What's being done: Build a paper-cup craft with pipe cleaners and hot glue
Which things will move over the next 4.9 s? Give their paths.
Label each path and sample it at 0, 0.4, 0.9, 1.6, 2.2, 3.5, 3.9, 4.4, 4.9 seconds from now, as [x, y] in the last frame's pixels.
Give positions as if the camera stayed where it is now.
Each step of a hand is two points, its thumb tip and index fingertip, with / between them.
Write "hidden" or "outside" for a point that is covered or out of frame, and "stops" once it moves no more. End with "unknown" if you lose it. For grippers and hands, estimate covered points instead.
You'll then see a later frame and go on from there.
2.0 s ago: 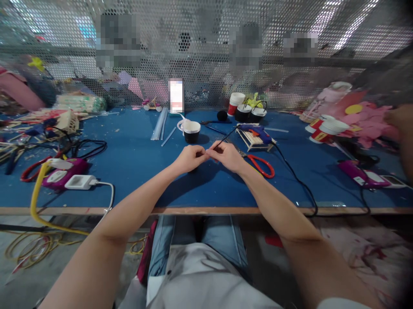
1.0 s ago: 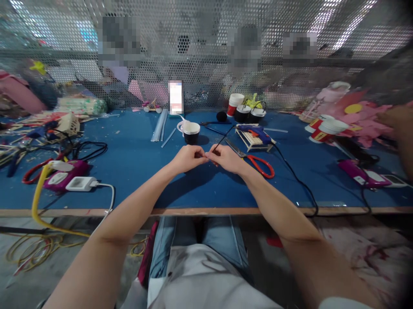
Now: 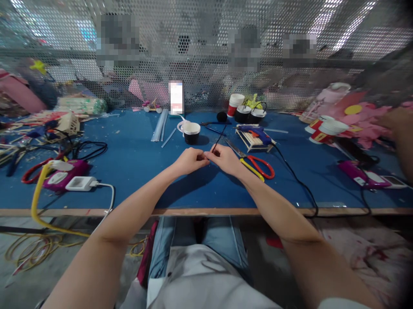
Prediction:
thin black yarn-wrapped stick: [218, 140] [213, 138] [196, 126] [193, 132] [189, 130] stops
blue hot glue gun: [257, 133] [257, 133] [257, 133] [257, 133] [257, 133] [252, 129] [240, 146] [237, 147] [236, 147]
left hand: [209, 162]/[202, 164] [212, 158]/[206, 161] [208, 146]/[204, 149] [207, 147]/[203, 150] [205, 146]/[200, 149] [203, 142]/[198, 145] stops
right hand: [206, 153]/[211, 157] [207, 148]/[210, 156] [207, 150]/[207, 153] [205, 152]/[207, 154] [216, 142]/[215, 145] [243, 140]/[244, 143] [234, 156]/[234, 157] stops

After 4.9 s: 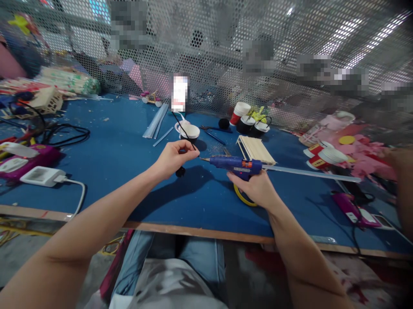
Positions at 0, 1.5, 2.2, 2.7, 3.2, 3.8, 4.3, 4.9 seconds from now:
thin black yarn-wrapped stick: [185, 132] [184, 132] [183, 133] [190, 138] [204, 152] [222, 156] [226, 155] [239, 156]
blue hot glue gun: [236, 164] [236, 159] [257, 143] [258, 145] [260, 149] stops
left hand: [200, 152]/[193, 156] [200, 152]/[192, 155] [200, 152]/[193, 154] [205, 161]/[196, 162] [211, 180]/[201, 178] [207, 171]/[205, 170] [210, 165]/[203, 159] [203, 164]/[202, 166]
right hand: [229, 173]/[229, 173] [231, 171]/[233, 174] [257, 144]/[262, 154] [230, 146]/[227, 148] [204, 172]/[200, 167] [209, 166]/[211, 167] [216, 155]/[218, 156] [212, 160]/[217, 161]

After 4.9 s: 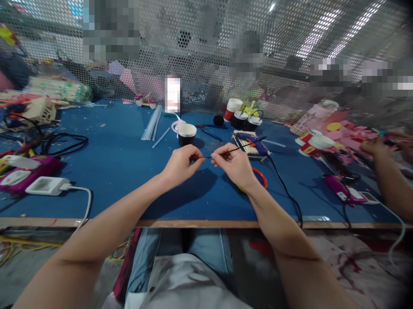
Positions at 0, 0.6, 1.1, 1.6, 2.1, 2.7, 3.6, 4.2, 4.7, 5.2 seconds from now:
thin black yarn-wrapped stick: [236, 149] [229, 151] [235, 147] [238, 149] [233, 149] [233, 148] [233, 148] [236, 148] [225, 152] [219, 155]
left hand: [203, 160]/[202, 162] [208, 159]/[205, 162] [210, 162]/[206, 165] [207, 163]/[205, 165] [206, 164]/[204, 165] [208, 162]/[205, 164] [207, 162]/[205, 164] [209, 162]/[204, 164] [211, 166]/[209, 166] [211, 170]/[214, 171]
right hand: [212, 155]/[216, 156] [215, 154]/[219, 155] [216, 150]/[219, 153] [215, 154]/[218, 155] [213, 159]/[217, 159] [215, 156]/[219, 156] [215, 155]/[220, 156] [216, 150]/[221, 152] [213, 158]/[218, 158] [210, 162]/[213, 165]

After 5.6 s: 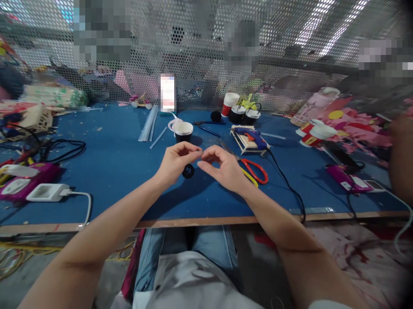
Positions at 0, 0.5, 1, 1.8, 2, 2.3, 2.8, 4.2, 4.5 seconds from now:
left hand: [202, 153]/[198, 152] [202, 153]/[198, 151] [200, 151]/[194, 149] [197, 148]/[193, 145] [198, 150]/[194, 147] [198, 151]/[195, 147] [202, 154]/[199, 152] stops
right hand: [201, 163]/[205, 161] [190, 166]/[190, 163] [202, 162]/[200, 172] [202, 165]/[203, 176] [201, 167]/[202, 178] [200, 167]/[201, 179] [203, 156]/[202, 151] [205, 158]/[204, 159] [205, 157]/[205, 159]

